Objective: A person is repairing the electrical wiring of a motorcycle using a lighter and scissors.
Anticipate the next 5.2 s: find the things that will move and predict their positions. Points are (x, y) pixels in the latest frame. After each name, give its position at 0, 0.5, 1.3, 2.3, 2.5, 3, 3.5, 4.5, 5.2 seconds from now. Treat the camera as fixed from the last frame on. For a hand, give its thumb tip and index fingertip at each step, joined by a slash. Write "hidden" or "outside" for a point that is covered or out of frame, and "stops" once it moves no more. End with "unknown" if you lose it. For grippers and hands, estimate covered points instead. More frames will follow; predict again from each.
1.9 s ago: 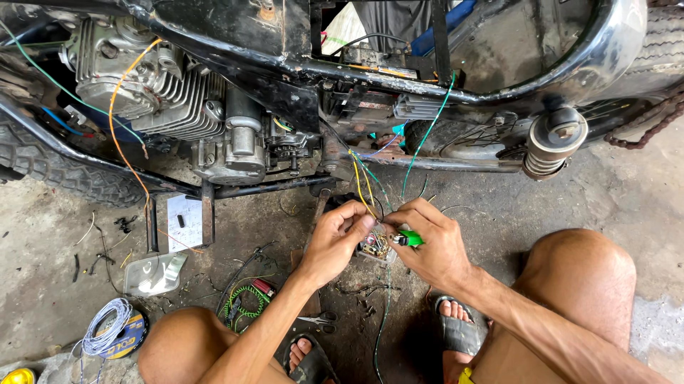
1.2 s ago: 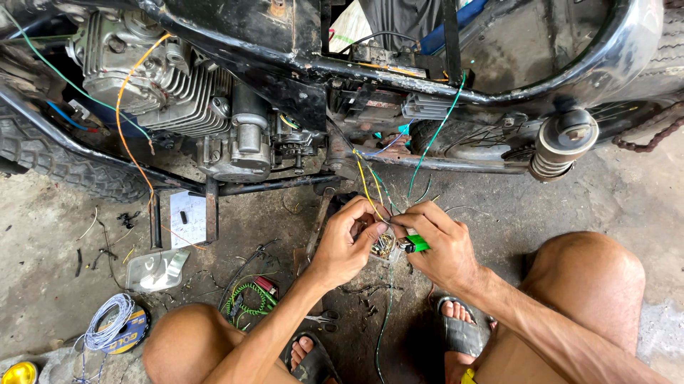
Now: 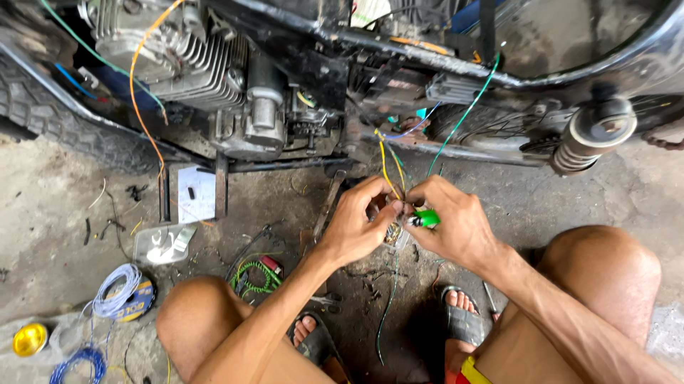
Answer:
green lighter: (424, 219) (402, 253) hidden (421, 289) (421, 282) (426, 255) (434, 253) (445, 274) (485, 247)
black-handled scissors: (326, 302) (326, 302) (341, 306) (421, 254) (416, 249) (411, 238) (422, 236) (432, 263) (462, 253)
left hand: (396, 201)/(399, 199) (375, 208)/(375, 208) (389, 196)/(392, 194) (401, 203)/(402, 205) (399, 202)/(398, 205) (397, 201)/(394, 208) (395, 200)/(394, 206) (408, 191)/(407, 200) (410, 190)/(408, 202)
right hand: (406, 216)/(407, 206) (393, 258)/(396, 254) (340, 309)/(350, 302) (421, 266)/(396, 283) (415, 255)/(394, 278) (401, 244)/(411, 245) (401, 241)/(393, 251) (417, 267)/(424, 287) (455, 250)/(464, 244)

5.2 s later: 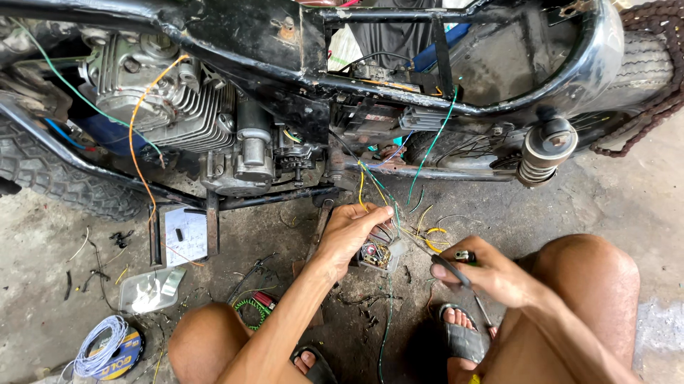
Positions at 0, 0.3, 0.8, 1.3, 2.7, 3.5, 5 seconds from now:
green lighter: (465, 257) (464, 237) (461, 232) (456, 226) (431, 239) (433, 256) (427, 252)
black-handled scissors: (440, 259) (436, 245) (431, 243) (428, 241) (406, 239) (406, 235) (404, 251)
left hand: (392, 210)/(390, 221) (393, 210)/(390, 221) (393, 212)/(388, 225) (389, 213)/(386, 224) (379, 223)/(379, 223) (379, 226)/(377, 226) (372, 237)/(374, 233)
right hand: (439, 262)/(447, 257) (432, 247)/(449, 269) (431, 249)/(456, 262) (427, 244)/(455, 253) (403, 247)/(416, 267) (406, 239)/(416, 270) (406, 259)/(420, 287)

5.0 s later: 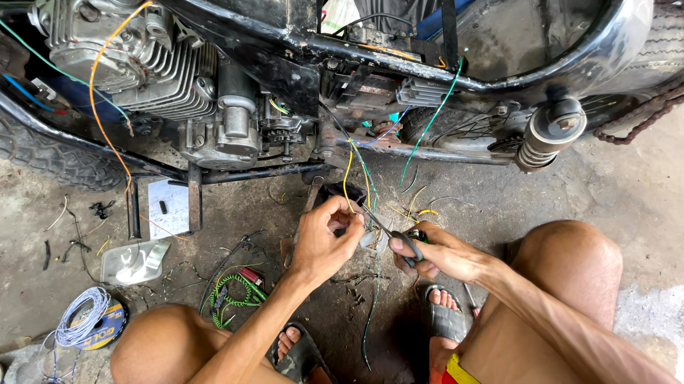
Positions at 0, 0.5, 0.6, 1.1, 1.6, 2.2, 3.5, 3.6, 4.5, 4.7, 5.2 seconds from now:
green lighter: (416, 237) (411, 237) (410, 237) (411, 238) (413, 253) (410, 241) (407, 239) (407, 239) (431, 257) (436, 262) (426, 237)
black-handled scissors: (392, 235) (389, 232) (388, 232) (386, 233) (387, 230) (389, 235) (386, 241) (386, 241) (408, 240) (412, 242) (404, 232)
right hand: (394, 243)/(406, 272) (383, 237)/(401, 267) (382, 237)/(401, 267) (383, 242)/(396, 267) (388, 235)/(399, 266) (386, 240)/(397, 272) (384, 246)/(396, 261) (384, 247)/(400, 260) (415, 241)/(410, 261) (415, 250)/(412, 275) (401, 238)/(409, 266)

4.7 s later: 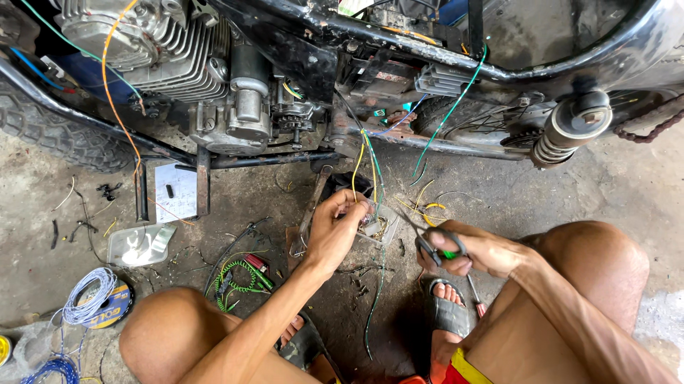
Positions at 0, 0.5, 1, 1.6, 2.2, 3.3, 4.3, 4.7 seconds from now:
green lighter: (449, 254) (440, 228) (444, 228) (437, 236) (438, 206) (418, 216) (408, 208) (410, 224)
black-handled scissors: (424, 234) (418, 223) (418, 220) (410, 230) (414, 192) (394, 215) (385, 206) (387, 208)
bunch of yellow and green wires: (366, 166) (363, 167) (363, 164) (360, 161) (362, 161) (355, 158) stops
left hand: (366, 206)/(372, 205) (375, 215)/(372, 208) (378, 214)/(376, 201) (373, 203)/(365, 195) (377, 200)/(368, 193) (360, 195)/(365, 184) (359, 190)/(367, 190) (354, 191)/(362, 189)
right hand: (428, 241)/(423, 267) (415, 228)/(421, 257) (420, 233)/(420, 255) (414, 243)/(412, 258) (412, 198)/(398, 220) (400, 223)/(405, 247) (388, 216)/(396, 236) (395, 208)/(394, 239)

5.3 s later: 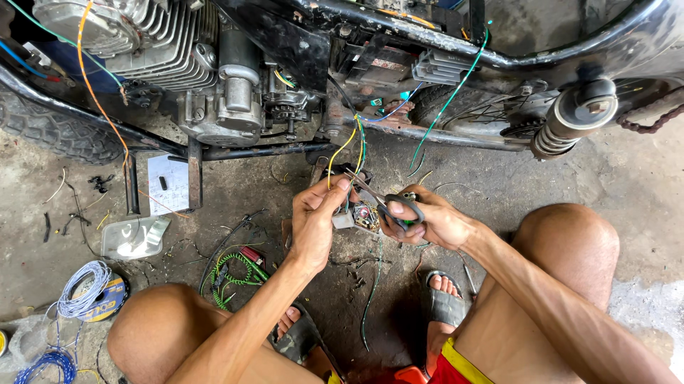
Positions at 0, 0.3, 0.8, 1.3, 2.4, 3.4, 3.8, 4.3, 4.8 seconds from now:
green lighter: (407, 217) (407, 218) (411, 219) (410, 201) (407, 201) (410, 226) (408, 220) (408, 203) (409, 208)
right hand: (391, 205)/(395, 231) (386, 207)/(396, 238) (403, 198)/(405, 238) (387, 208)/(394, 229) (378, 207)/(397, 239) (394, 203)/(394, 245) (394, 201)/(397, 238) (379, 211)/(391, 236) (379, 219)/(392, 239)

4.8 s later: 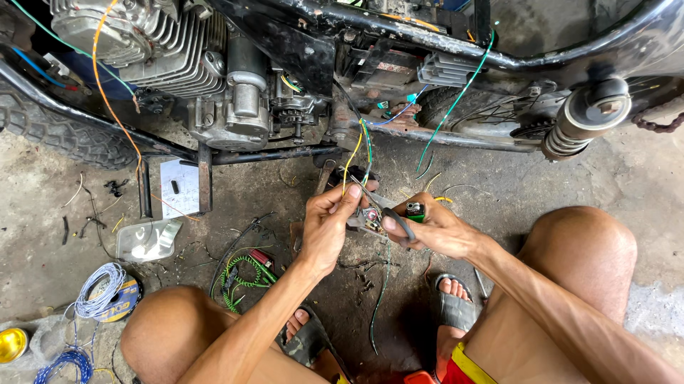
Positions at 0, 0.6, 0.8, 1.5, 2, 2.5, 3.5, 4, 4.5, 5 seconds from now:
green lighter: (416, 212) (427, 233) (430, 233) (420, 217) (418, 212) (423, 217) hidden hidden (418, 183) (410, 180)
black-handled scissors: (385, 211) (404, 213) (407, 212) (397, 203) (395, 197) (401, 200) (403, 256) (404, 275) (416, 279) (416, 279)
left hand: (362, 187)/(375, 184) (361, 193)/(370, 184) (364, 194)/(375, 186) (363, 191)/(371, 196) (365, 189)/(368, 198) (363, 191)/(372, 193) (348, 197)/(358, 192) (354, 200)/(366, 196) (364, 210)/(367, 190) (364, 210)/(361, 193)
right hand: (386, 223)/(400, 243) (418, 214)/(417, 247) (422, 216)/(420, 247) (412, 198)/(417, 239) (413, 188)/(419, 233) (423, 191)/(419, 238) (404, 273)/(423, 268) (417, 279)/(420, 280) (387, 173)/(376, 173) (377, 187)/(371, 188)

